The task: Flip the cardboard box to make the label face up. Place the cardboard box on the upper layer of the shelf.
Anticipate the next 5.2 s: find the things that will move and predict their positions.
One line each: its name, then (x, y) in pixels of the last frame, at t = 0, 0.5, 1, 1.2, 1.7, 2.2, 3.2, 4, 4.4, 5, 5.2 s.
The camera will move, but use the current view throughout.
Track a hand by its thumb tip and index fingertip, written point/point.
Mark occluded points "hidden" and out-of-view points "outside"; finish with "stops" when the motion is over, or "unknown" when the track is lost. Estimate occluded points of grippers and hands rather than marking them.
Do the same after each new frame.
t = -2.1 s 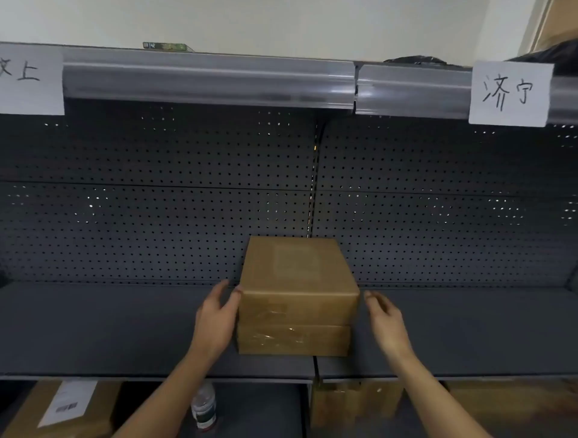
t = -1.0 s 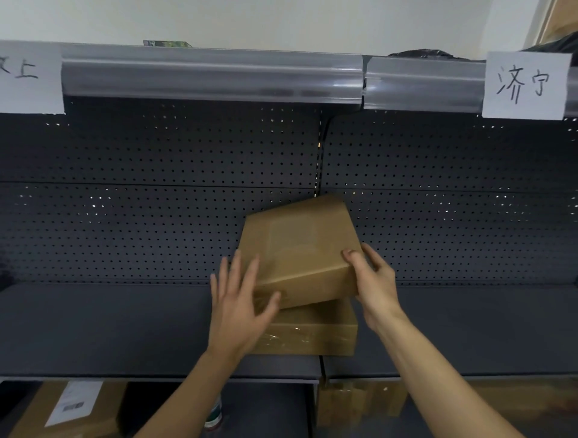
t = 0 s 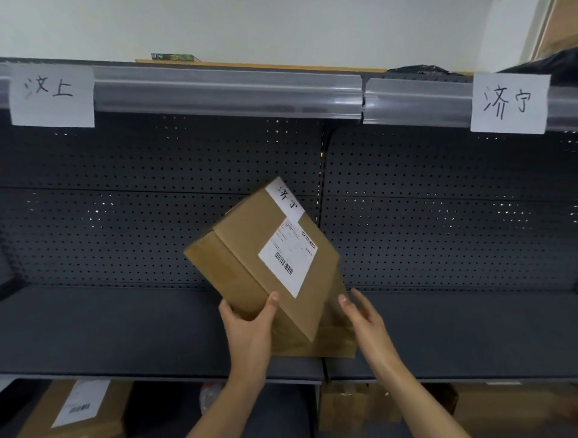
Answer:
cardboard box labeled 济宁: (266, 257) (281, 269) (315, 275) (313, 278) (326, 263) (400, 248) outside (460, 46) (450, 63) (443, 66) (443, 66)
left hand: (277, 293)/(243, 284) (290, 309)/(263, 296) (242, 299)/(228, 274) (258, 313)/(245, 278) (260, 320)/(237, 272) (305, 315)/(276, 249) outside outside/(409, 25) (416, 25)/(407, 51) (393, 2)/(373, 11) (380, 19)/(374, 12)
right hand: (339, 294)/(347, 282) (323, 306)/(325, 287) (366, 308)/(378, 272) (368, 312)/(378, 274) (388, 314)/(403, 275) (477, 329)/(499, 284) outside outside/(542, 16) (519, 18)/(515, 46) outside/(525, 8) (543, 1)/(527, 0)

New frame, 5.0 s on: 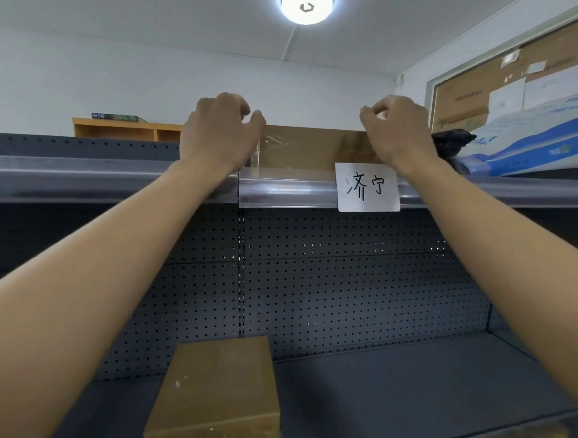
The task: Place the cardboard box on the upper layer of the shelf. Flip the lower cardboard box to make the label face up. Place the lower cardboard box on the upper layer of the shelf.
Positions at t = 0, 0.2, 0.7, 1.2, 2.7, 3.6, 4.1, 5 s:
cardboard box labeled 汶上: (219, 388) (219, 388) (219, 388) (218, 399) (160, 366) (180, 388) (145, 393) outside
left hand: (255, 107)/(247, 109) (227, 126)/(230, 117) (160, 406)/(168, 382) (171, 414)/(163, 415) (169, 413)/(128, 394) (68, 415)/(69, 392) outside/(33, 416) outside
right hand: (366, 106)/(370, 114) (356, 120)/(352, 116) (276, 375)/(275, 358) (261, 405)/(272, 402) (238, 397)/(258, 381) (234, 412)/(255, 369) (220, 401)/(233, 369) outside

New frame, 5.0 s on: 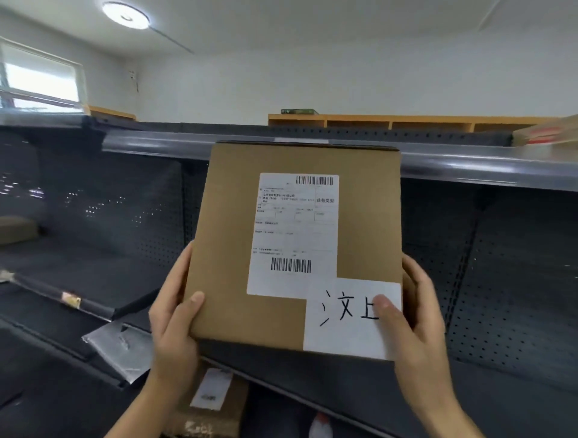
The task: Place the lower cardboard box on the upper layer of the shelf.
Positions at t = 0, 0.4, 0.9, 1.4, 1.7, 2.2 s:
cardboard box labeled 汶上: (298, 248) (282, 194) (309, 113) (310, 105) (310, 120) (321, 125)
left hand: (196, 292)/(194, 247) (161, 226)/(162, 184) (227, 111)/(226, 99) (254, 79)/(257, 88) (263, 94)/(264, 105) (263, 100)/(271, 103)
right hand: (376, 302)/(391, 253) (366, 252)/(395, 190) (380, 83)/(404, 68) (350, 74)/(353, 86) (352, 100)/(350, 111) (354, 107)/(362, 116)

